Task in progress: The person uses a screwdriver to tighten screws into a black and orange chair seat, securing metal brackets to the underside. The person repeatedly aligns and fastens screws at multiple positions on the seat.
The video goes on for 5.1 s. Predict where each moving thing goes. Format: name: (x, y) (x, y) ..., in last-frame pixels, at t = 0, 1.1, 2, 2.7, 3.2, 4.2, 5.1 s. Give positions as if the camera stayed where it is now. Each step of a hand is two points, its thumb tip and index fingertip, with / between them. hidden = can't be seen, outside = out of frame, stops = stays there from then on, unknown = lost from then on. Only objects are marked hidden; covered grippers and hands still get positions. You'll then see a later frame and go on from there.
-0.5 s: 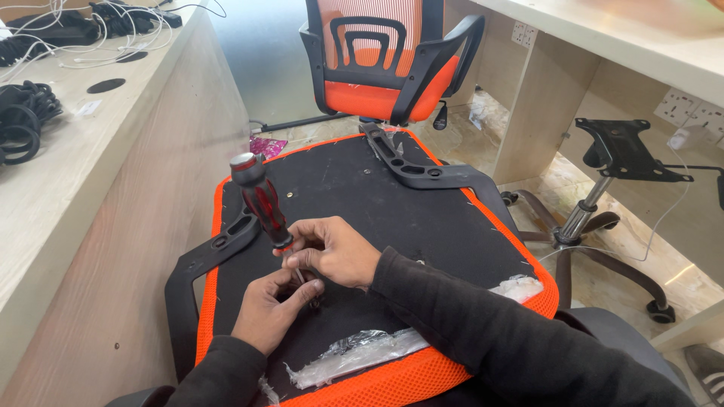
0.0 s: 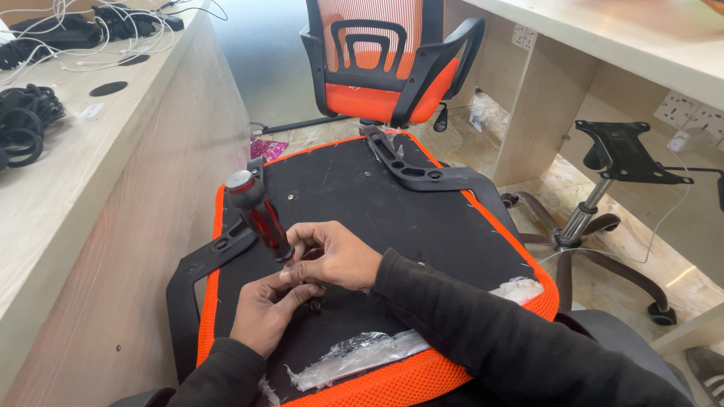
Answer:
right hand: (286, 273)/(290, 258) (287, 275)/(286, 264) (291, 264)/(280, 259) (288, 266)/(277, 268) (291, 263)/(287, 265) (288, 264)/(284, 261) (292, 256)/(288, 267)

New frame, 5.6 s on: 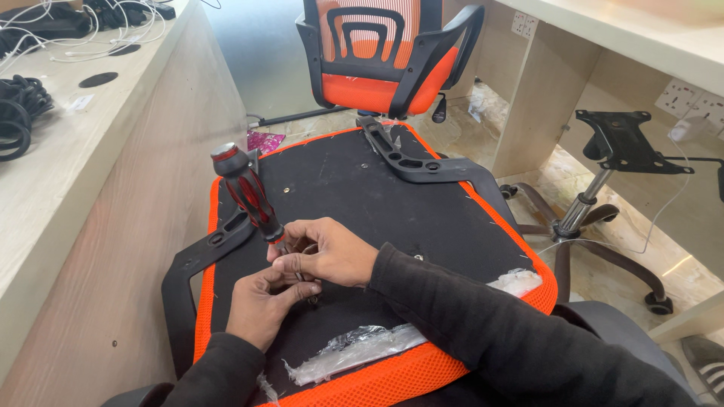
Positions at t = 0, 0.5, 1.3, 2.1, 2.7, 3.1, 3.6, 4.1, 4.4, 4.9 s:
red and black screwdriver: (265, 222) (269, 223) (322, 171) (434, 171) (416, 185) (420, 187) (419, 191) (414, 189) stops
left hand: (311, 287)/(313, 277) (309, 283)/(320, 280) (323, 290)/(337, 274) (380, 227)/(399, 210) (391, 221)/(403, 220) (391, 222)/(399, 216) (397, 232)/(404, 224) (422, 254)/(421, 253) (422, 253)/(413, 257) (414, 246)/(417, 238)
right hand: (281, 262)/(277, 258) (290, 256)/(284, 264) (345, 195)/(330, 194) (427, 200)/(421, 181) (405, 195)/(401, 199) (411, 196)/(407, 203) (411, 203)/(404, 209) (408, 205)/(405, 192) (412, 202)/(395, 205) (419, 191)/(396, 198)

